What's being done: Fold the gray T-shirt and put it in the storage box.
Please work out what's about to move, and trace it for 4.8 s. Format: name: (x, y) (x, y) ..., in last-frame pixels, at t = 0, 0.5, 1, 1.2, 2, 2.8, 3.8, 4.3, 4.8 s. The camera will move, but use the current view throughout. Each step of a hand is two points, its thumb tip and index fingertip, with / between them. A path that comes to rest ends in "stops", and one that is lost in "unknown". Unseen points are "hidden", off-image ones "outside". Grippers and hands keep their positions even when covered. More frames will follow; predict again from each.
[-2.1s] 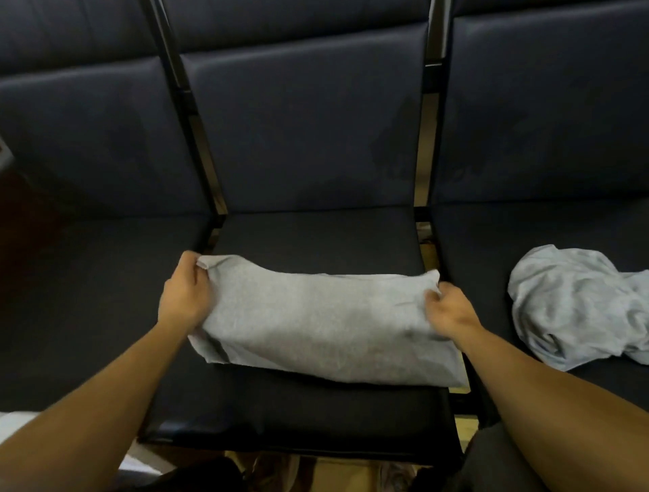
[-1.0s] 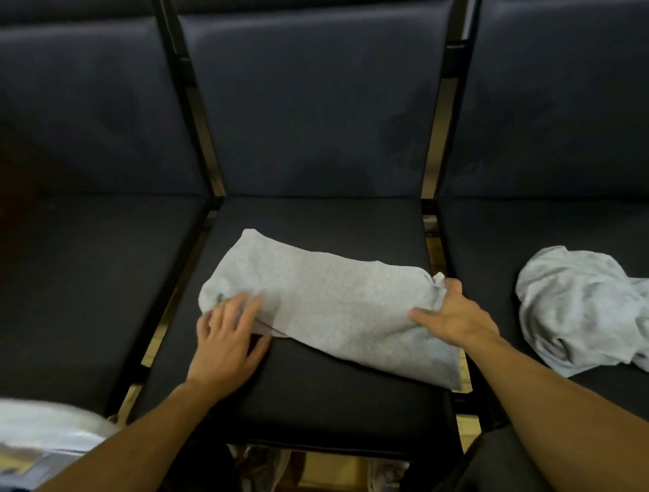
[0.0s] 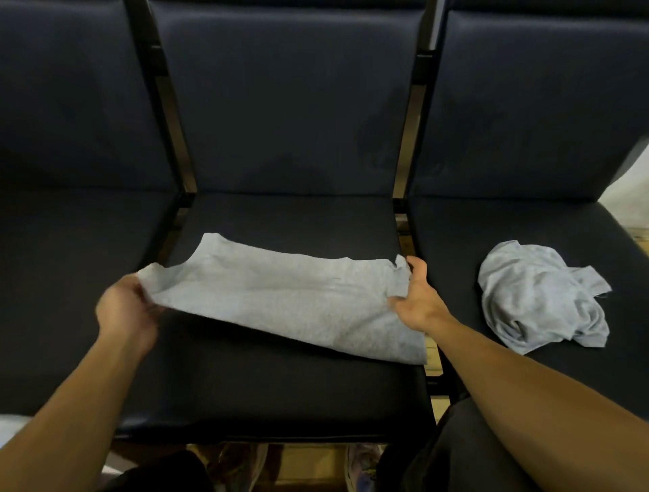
gray T-shirt: (294, 298) (292, 301) (293, 301) (292, 301) (209, 295) (299, 329) (303, 315) (305, 307) (301, 310)
left hand: (150, 286)/(164, 272) (143, 319)/(128, 318) (317, 346)/(293, 297) (322, 356)/(294, 296) (297, 326)/(288, 315) (274, 337)/(260, 355) (284, 342)/(261, 291) (299, 315)/(286, 283) (271, 312)/(265, 276)
right hand: (393, 297)/(408, 257) (395, 299)/(428, 272) (409, 300)/(397, 273) (406, 291)/(391, 277) (255, 303)/(242, 297) (323, 307)/(330, 284) (329, 277)/(336, 273) (304, 313)/(299, 283) (327, 313)/(333, 275)

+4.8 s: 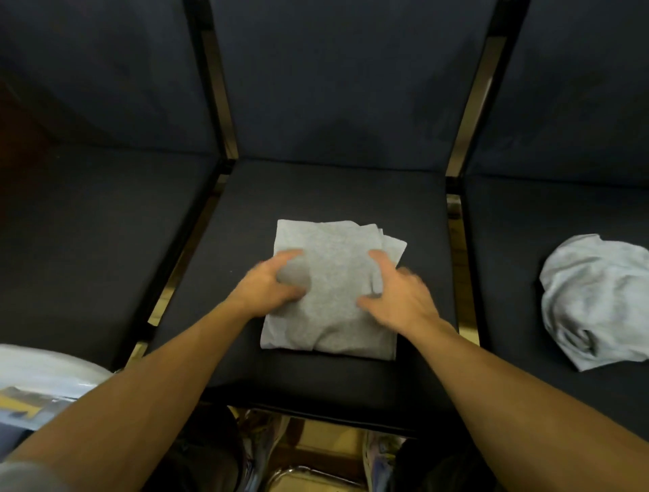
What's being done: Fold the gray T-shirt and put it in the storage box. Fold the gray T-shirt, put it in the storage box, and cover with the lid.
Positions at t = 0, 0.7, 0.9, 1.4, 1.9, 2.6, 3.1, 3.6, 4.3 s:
gray T-shirt: (333, 288) (212, 351) outside hidden outside outside outside hidden hidden
gray sleeveless T-shirt: (598, 299) (598, 299) (598, 299) (598, 299) (598, 299) (598, 299) (598, 299) (598, 299) outside
left hand: (301, 286)/(298, 249) (164, 352)/(167, 241) outside outside outside outside outside outside outside
right hand: (360, 294)/(370, 255) (302, 327)/(303, 220) (188, 365)/(167, 203) outside outside outside outside outside (619, 374)/(631, 335)

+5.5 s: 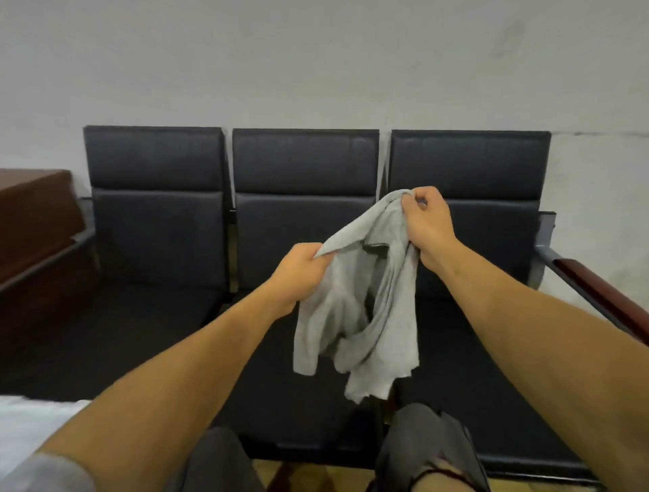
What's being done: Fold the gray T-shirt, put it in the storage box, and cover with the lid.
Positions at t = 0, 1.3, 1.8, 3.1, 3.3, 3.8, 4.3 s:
gray sleeveless T-shirt: (360, 299) (312, 358) (291, 351) (292, 216) (299, 218) (311, 376) (311, 376)
left hand: (332, 253)/(334, 270) (290, 287)/(299, 289) (242, 320)/(237, 324) (192, 142)/(195, 139) (191, 180)/(198, 174) (257, 410)/(254, 397) (287, 325)/(278, 321)
right hand: (408, 194)/(406, 194) (330, 261)/(336, 252) (358, 251)/(349, 235) (373, 131)/(363, 127) (386, 181)/(374, 191) (369, 392)/(369, 392) (343, 333)/(341, 332)

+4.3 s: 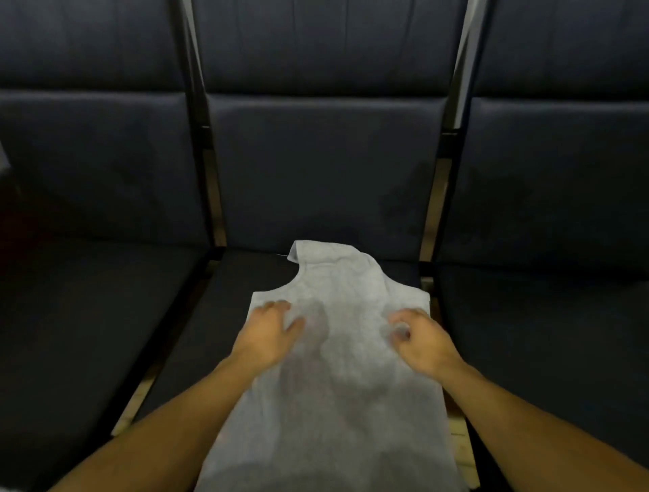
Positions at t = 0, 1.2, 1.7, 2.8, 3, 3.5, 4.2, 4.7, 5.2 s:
gray sleeveless T-shirt: (337, 375) (327, 394) (317, 370) (320, 382) (322, 383) (320, 394) (327, 387) (318, 384) (341, 394)
left hand: (302, 318)/(289, 305) (266, 369)/(277, 333) (253, 333)/(264, 300) (281, 336)/(279, 337) (277, 332)/(274, 328) (268, 397)/(251, 396) (292, 387)/(284, 361) (244, 377)/(220, 350) (315, 337)/(331, 329)
right hand: (390, 331)/(387, 327) (382, 345)/(362, 323) (368, 311)/(368, 299) (350, 341)/(346, 341) (359, 334)/(360, 323) (380, 390)/(381, 379) (392, 298)/(395, 280) (397, 342)/(396, 318) (370, 391)/(364, 393)

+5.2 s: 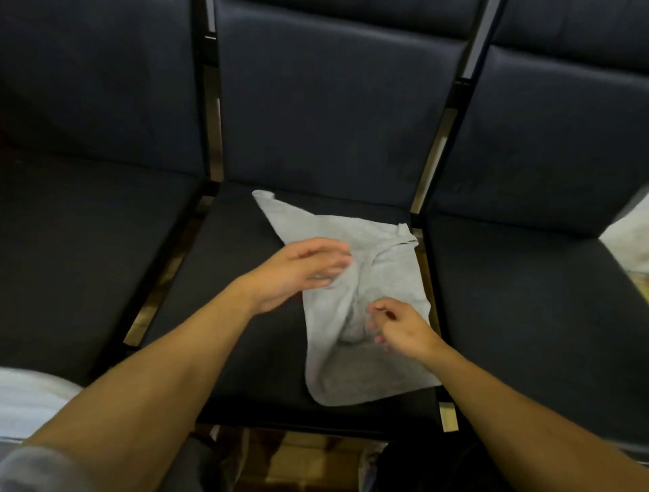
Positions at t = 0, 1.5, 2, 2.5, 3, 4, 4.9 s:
gray sleeveless T-shirt: (357, 304) (302, 299) (306, 285) (307, 277) (305, 271) (315, 281) (291, 275)
left hand: (336, 256)/(348, 251) (190, 327)/(179, 334) (206, 274)/(198, 260) (207, 250)/(206, 264) (248, 250)/(224, 229) (330, 336)/(305, 272) (343, 326)/(294, 279)
right hand: (371, 311)/(365, 312) (396, 277)/(386, 274) (393, 250)/(389, 263) (381, 237)/(386, 248) (361, 253)/(360, 240) (385, 303)/(401, 276) (343, 244)/(338, 219)

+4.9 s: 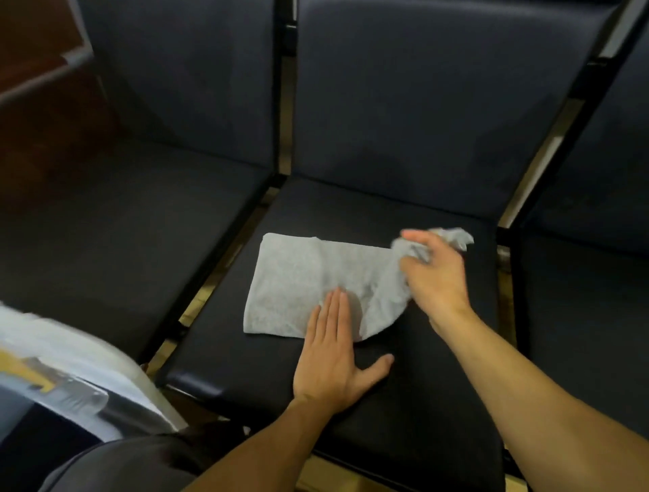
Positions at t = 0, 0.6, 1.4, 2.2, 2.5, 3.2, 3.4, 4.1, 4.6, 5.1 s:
gray sleeveless T-shirt: (340, 284) (323, 283) (376, 324) (372, 369) outside hidden outside outside outside outside
left hand: (392, 352)/(343, 288) (381, 351)/(366, 315) (327, 320)/(313, 278) (347, 364)/(353, 305) (207, 431)/(245, 278) outside outside outside outside outside
right hand: (404, 257)/(402, 228) (343, 290)/(336, 279) (402, 312)/(408, 278) (401, 362)/(394, 337) (360, 400)/(361, 295) outside outside outside outside outside

